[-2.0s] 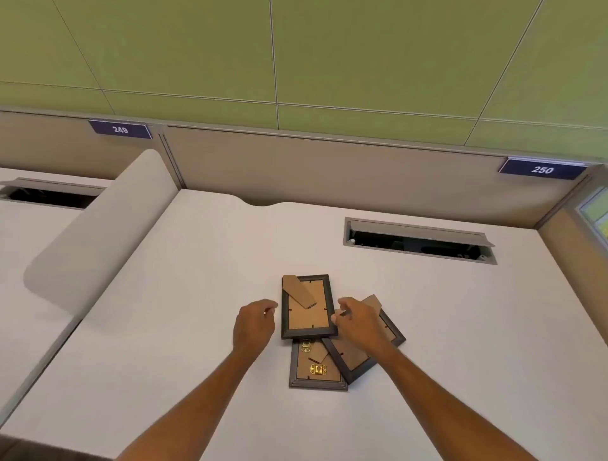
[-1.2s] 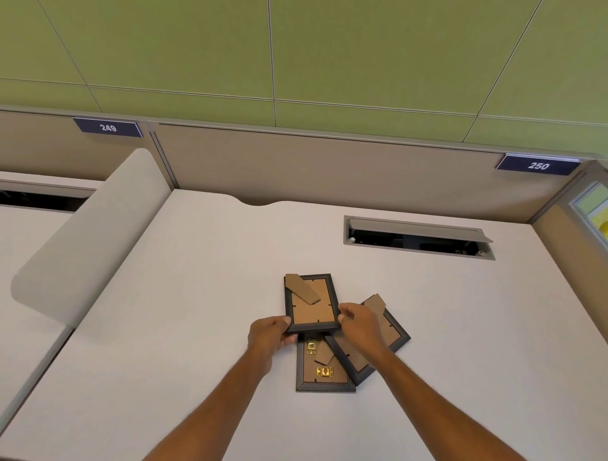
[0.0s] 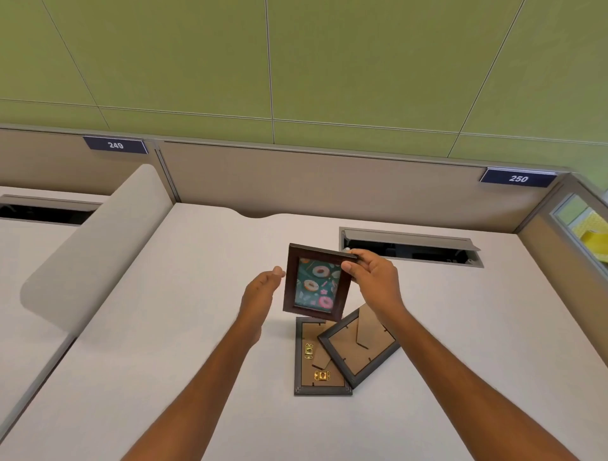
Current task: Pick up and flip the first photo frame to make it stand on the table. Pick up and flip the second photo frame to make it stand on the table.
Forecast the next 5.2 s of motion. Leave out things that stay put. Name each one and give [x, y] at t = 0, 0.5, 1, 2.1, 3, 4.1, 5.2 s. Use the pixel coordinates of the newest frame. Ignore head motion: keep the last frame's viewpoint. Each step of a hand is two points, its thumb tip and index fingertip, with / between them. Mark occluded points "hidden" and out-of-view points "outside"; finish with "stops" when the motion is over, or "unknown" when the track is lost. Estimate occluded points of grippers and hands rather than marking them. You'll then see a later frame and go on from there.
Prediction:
brown photo frame with donut picture: [317, 283] [321, 300] [344, 305] [460, 320] [463, 315] stops
brown photo frame with birthday picture: [361, 343] [361, 343] [361, 343] [361, 343] [361, 343] [361, 343] [380, 332]
left hand: [278, 268]/[285, 276] [290, 285]/[304, 289] [311, 286]/[328, 287] [431, 306]/[440, 311] [437, 297]/[447, 301] [341, 309]/[337, 332] [338, 322]/[352, 308]
right hand: [348, 262]/[347, 255] [353, 261]/[353, 259] [378, 258]/[371, 266] [508, 292]/[469, 300] [511, 297]/[474, 305] [392, 355]/[381, 368] [401, 347]/[398, 346]

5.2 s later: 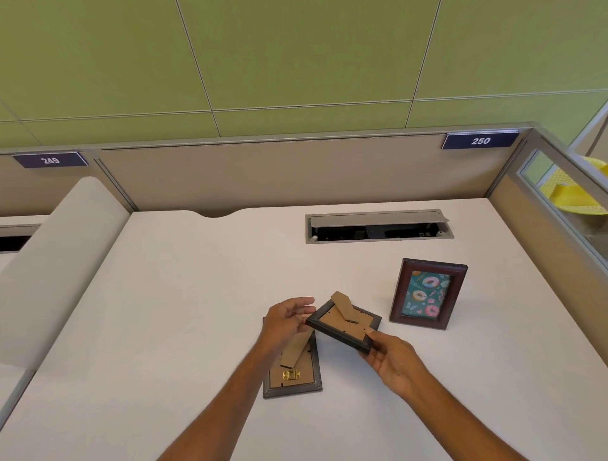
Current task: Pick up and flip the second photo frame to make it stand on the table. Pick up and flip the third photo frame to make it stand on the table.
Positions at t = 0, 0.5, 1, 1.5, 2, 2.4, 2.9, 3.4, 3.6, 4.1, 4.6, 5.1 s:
brown photo frame with birthday picture: [344, 323] [351, 321] [356, 310] [354, 312] [350, 295] [348, 288] stops
left hand: [299, 321]/[312, 304] [322, 319]/[331, 308] [332, 300]/[336, 293] [330, 298]/[332, 291] [328, 283]/[328, 277] [326, 279]/[327, 276] [327, 280]/[327, 278] [309, 284]/[308, 278] [283, 302]/[285, 295] [255, 359]/[261, 355] [257, 368]/[260, 361] [252, 364]/[254, 354]
right hand: [365, 336]/[364, 335] [377, 324]/[372, 328] [396, 297]/[380, 313] [397, 286]/[370, 297] [389, 270]/[366, 280] [390, 263]/[368, 276] [389, 265]/[367, 276] [384, 312]/[379, 319] [371, 324]/[364, 333] [328, 343]/[323, 356] [321, 363]/[316, 362] [314, 358]/[313, 359]

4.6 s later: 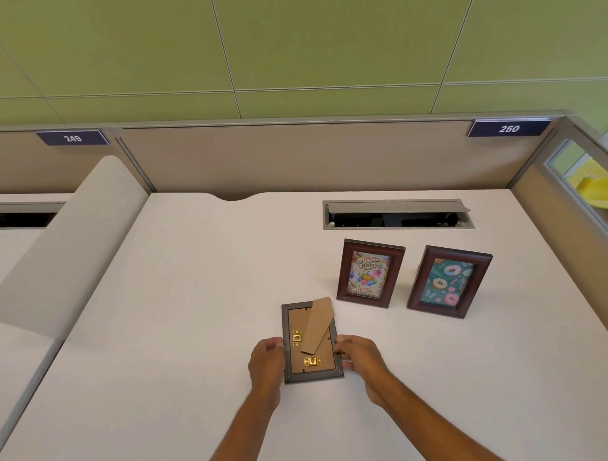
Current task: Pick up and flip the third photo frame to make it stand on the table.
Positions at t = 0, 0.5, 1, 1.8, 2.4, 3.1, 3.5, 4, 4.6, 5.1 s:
black photo frame with flower picture: [312, 340] [309, 338] [316, 328] [321, 316] [322, 315] [301, 302] [301, 303] [302, 304] [303, 301] [292, 283]
left hand: [277, 347]/[280, 341] [272, 343]/[274, 334] [279, 338]/[284, 320] [276, 320]/[292, 308] [279, 319]/[294, 307] [277, 295]/[285, 293] [274, 290]/[287, 291] [274, 293]/[288, 293] [277, 290]/[288, 290] [269, 274]/[281, 275]
right hand: [340, 345]/[335, 344] [333, 340]/[332, 341] [330, 337]/[334, 326] [340, 279]/[327, 304] [338, 281]/[331, 302] [331, 297]/[329, 295] [333, 302]/[329, 292] [327, 301]/[326, 299] [316, 295]/[328, 299] [311, 250]/[306, 267]

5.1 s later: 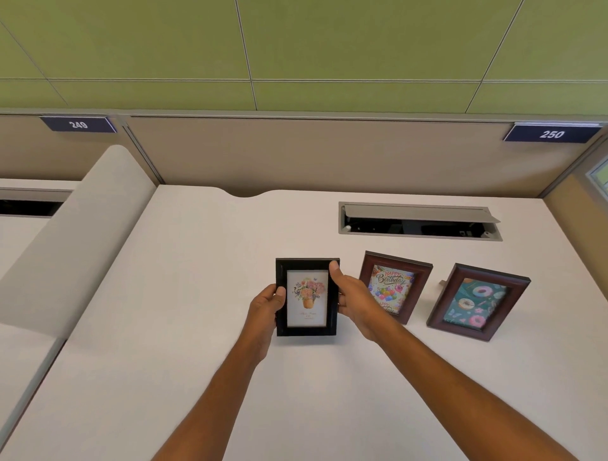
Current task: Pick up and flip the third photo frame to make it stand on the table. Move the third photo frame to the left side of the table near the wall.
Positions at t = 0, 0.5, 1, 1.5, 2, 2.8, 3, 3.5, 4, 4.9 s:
black photo frame with flower picture: [307, 297] [307, 286] [306, 289] [306, 291] [306, 291] [308, 291] [305, 294] [264, 275] [204, 240] [154, 187]
left hand: [282, 286]/[295, 286] [273, 271]/[293, 273] [272, 275]/[289, 276] [266, 304]/[276, 307] [266, 304]/[280, 310] [274, 269]/[301, 273] [269, 267]/[296, 274] [227, 252]/[252, 259] [159, 223]/[186, 225] [112, 173]/[138, 174]
right hand: [329, 263]/[323, 279] [333, 250]/[324, 262] [328, 252]/[323, 263] [345, 282]/[343, 288] [340, 294]/[340, 298] [332, 260]/[322, 276] [328, 255]/[316, 271] [282, 236]/[274, 254] [215, 202]/[210, 219] [161, 157]/[161, 172]

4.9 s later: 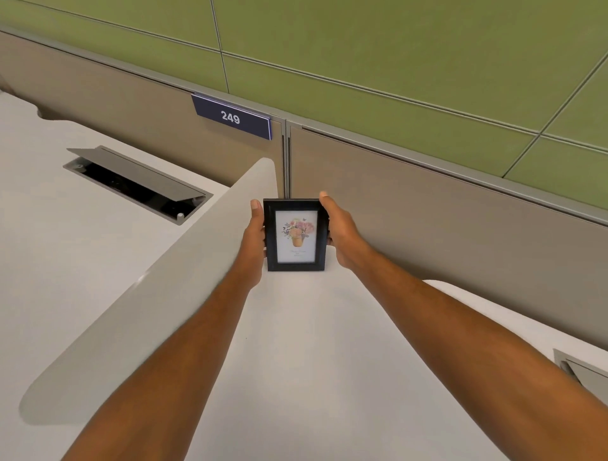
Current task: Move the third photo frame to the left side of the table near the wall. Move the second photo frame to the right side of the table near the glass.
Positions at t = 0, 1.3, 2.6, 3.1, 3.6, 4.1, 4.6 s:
left hand: [255, 202]/[284, 212] [365, 415]/[376, 423] outside outside outside outside unknown
right hand: [321, 196]/[310, 214] outside outside outside outside outside unknown

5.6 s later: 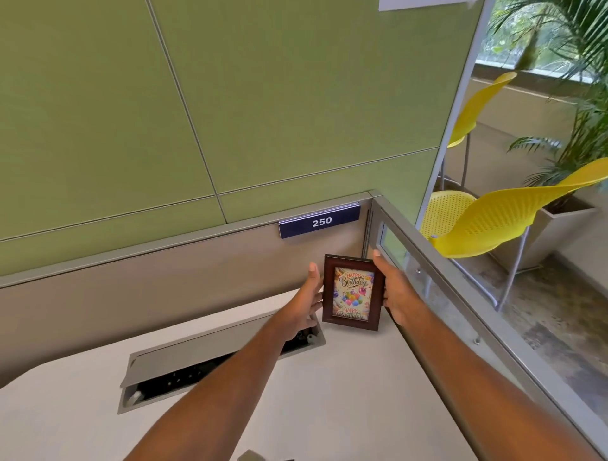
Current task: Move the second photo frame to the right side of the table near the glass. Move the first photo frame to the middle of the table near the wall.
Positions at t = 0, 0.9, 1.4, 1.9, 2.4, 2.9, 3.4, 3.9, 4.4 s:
brown photo frame with donut picture: outside outside outside outside outside outside outside outside [22, 420]
left hand: [316, 264]/[328, 278] [320, 266]/[325, 279] [257, 261]/[276, 269] [169, 357]/[207, 359] outside outside outside outside/[53, 443] outside
right hand: [373, 252]/[360, 270] [373, 253]/[363, 269] [388, 288]/[377, 304] [329, 385]/[326, 391] [297, 443]/[285, 449] [303, 455]/outside [234, 439]/[216, 446] [108, 401]/[104, 419] [18, 358]/[24, 382]

